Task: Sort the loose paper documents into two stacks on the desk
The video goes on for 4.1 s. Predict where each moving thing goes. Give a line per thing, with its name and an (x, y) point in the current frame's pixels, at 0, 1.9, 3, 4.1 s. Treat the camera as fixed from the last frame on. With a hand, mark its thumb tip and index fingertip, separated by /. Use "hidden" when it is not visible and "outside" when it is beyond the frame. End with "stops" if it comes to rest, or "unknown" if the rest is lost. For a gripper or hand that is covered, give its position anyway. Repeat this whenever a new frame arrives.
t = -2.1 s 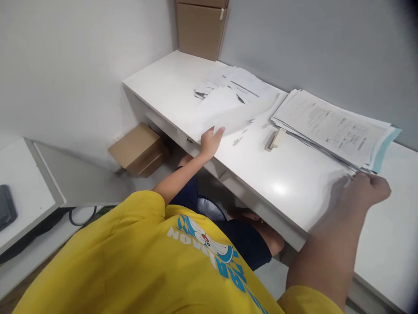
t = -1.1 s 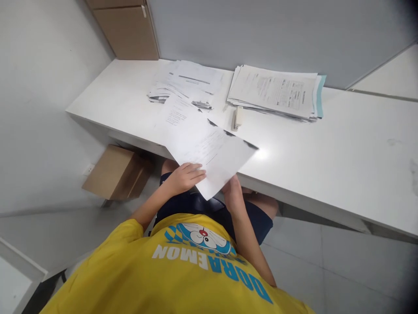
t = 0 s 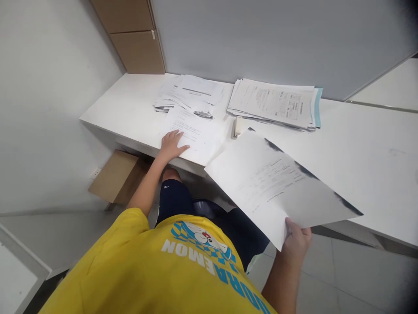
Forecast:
large sheet with black edge marks: (278, 185) hidden (262, 190) (283, 161)
small sheet with printed text: (191, 134) (213, 138) (236, 164) (261, 162)
left hand: (188, 146)/(183, 133) (200, 156)/(216, 145) (236, 178)/(244, 174) (225, 160)/(228, 150)

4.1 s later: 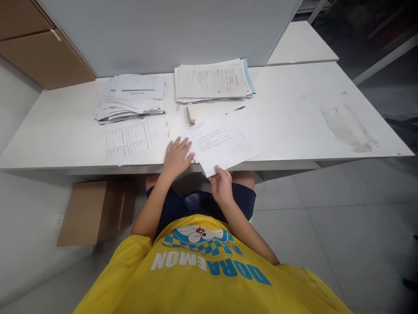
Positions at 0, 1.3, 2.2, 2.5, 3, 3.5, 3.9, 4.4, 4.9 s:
large sheet with black edge marks: (235, 138) (249, 153) (239, 141) (233, 141) (235, 142) (227, 139) (231, 141) stops
small sheet with printed text: (219, 146) (220, 156) (216, 147) (215, 148) (217, 147) (210, 142) stops
left hand: (192, 153)/(192, 143) (200, 158)/(196, 153) (194, 151)/(191, 134) (193, 154)/(192, 139) (193, 158)/(184, 151) (180, 135)/(181, 126) (186, 131)/(187, 124) (192, 134)/(190, 125) (192, 132)/(187, 127)
right hand: (217, 166)/(217, 165) (209, 169)/(211, 161) (208, 163)/(212, 155) (205, 163)/(210, 156) (215, 165)/(219, 157) (214, 168)/(204, 166) (193, 175)/(191, 156) (199, 125)/(189, 119) (198, 129)/(188, 120)

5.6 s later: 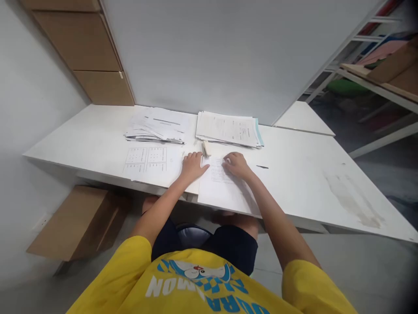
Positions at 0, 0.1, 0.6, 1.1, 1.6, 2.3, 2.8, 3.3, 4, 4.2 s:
large sheet with black edge marks: (240, 186) (238, 190) (241, 141) (231, 131) stops
small sheet with printed text: (222, 181) (221, 188) (224, 135) (211, 127) (217, 126) stops
single small sheet with tables: (146, 160) (146, 160) (146, 160) (146, 160) (146, 160) (146, 160) (146, 160) (146, 167) (169, 182) (176, 187)
left hand: (207, 165)/(202, 156) (207, 164)/(202, 155) (194, 154)/(191, 141) (201, 157)/(196, 146) (202, 155)/(197, 146) (202, 156)/(197, 146) (201, 154)/(197, 147) (173, 169)/(168, 160) (162, 199)/(176, 194) (170, 201)/(183, 199)
right hand: (223, 161)/(222, 159) (223, 166)/(221, 165) (231, 115)/(229, 113) (212, 121)/(209, 118) (222, 141)/(221, 139) (222, 141)/(220, 139) (223, 143)/(223, 138) (238, 162)/(237, 159) (205, 214)/(198, 218) (209, 206)/(200, 210)

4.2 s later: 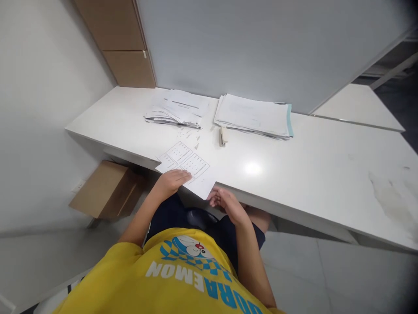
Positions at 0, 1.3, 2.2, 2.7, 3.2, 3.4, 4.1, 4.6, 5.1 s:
single small sheet with tables: (187, 166) (201, 168) (236, 109) (171, 101) (178, 99) stops
set of small sheets with tables: (188, 169) (200, 171) (182, 169) (199, 187) (207, 170) (217, 178) (233, 146) (238, 147) (241, 157)
left hand: (181, 179)/(193, 179) (199, 191)/(201, 177) (178, 180)/(184, 179) (193, 190)/(199, 191) (198, 179)/(205, 177) (209, 189)/(218, 190) (202, 140)/(203, 134) (204, 140)/(205, 134) (216, 150)/(218, 143)
right hand: (217, 187)/(208, 190) (218, 184)/(214, 183) (232, 122)/(228, 124) (188, 113)/(185, 113) (247, 189)/(240, 205) (237, 188)/(236, 187) (254, 155)/(252, 152) (260, 157)/(261, 153) (266, 162)/(269, 153)

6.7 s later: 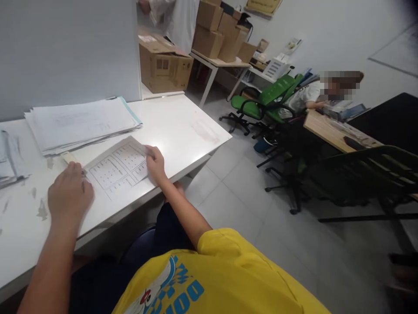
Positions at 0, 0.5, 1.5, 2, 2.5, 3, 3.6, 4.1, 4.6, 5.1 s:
set of small sheets with tables: (118, 170) (111, 157) (100, 137) stops
form with dark header bar: hidden hidden hidden outside outside outside outside (127, 211) outside (88, 285)
small sheet with tables: hidden hidden hidden hidden hidden hidden (22, 261) (82, 238) (107, 228) (134, 249)
cream stapler: (69, 160) (73, 182) (69, 186) stops
left hand: (87, 185)/(80, 161) (90, 189)/(80, 179) outside outside (16, 174)/outside (4, 174)/(15, 174) (56, 280)/(57, 271) (72, 271)/(82, 254) (59, 276)/(87, 253) (109, 275)/(112, 256)

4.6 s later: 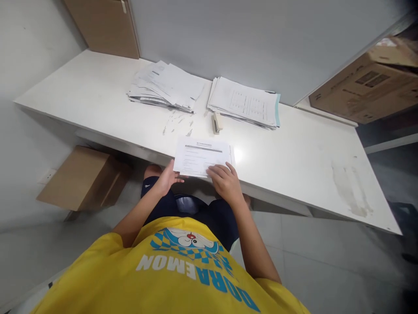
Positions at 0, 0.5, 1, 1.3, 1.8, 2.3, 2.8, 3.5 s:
form with dark header bar: (204, 158) (209, 175) (241, 149) (231, 131) (229, 132) (229, 140) (233, 143) (237, 142)
small sheet with tables: (206, 160) (205, 188) (229, 155) (221, 137) (221, 137) (224, 144) (230, 147) (234, 146)
cream stapler: (216, 123) (216, 123) (216, 123) (216, 123) (216, 123) (216, 123) (218, 116) (219, 115)
left hand: (177, 158)/(186, 162) (194, 183)/(196, 177) (193, 155)/(189, 155) (195, 140)/(190, 132) (197, 144)/(194, 134) (201, 124)/(200, 115) (212, 134)/(219, 119) (212, 134)/(222, 125)
right hand: (211, 176)/(204, 173) (233, 186)/(234, 188) (259, 163)/(256, 163) (243, 150)/(242, 146) (235, 148)/(231, 140) (249, 141)/(245, 138) (253, 148)/(251, 141) (257, 150)/(256, 144)

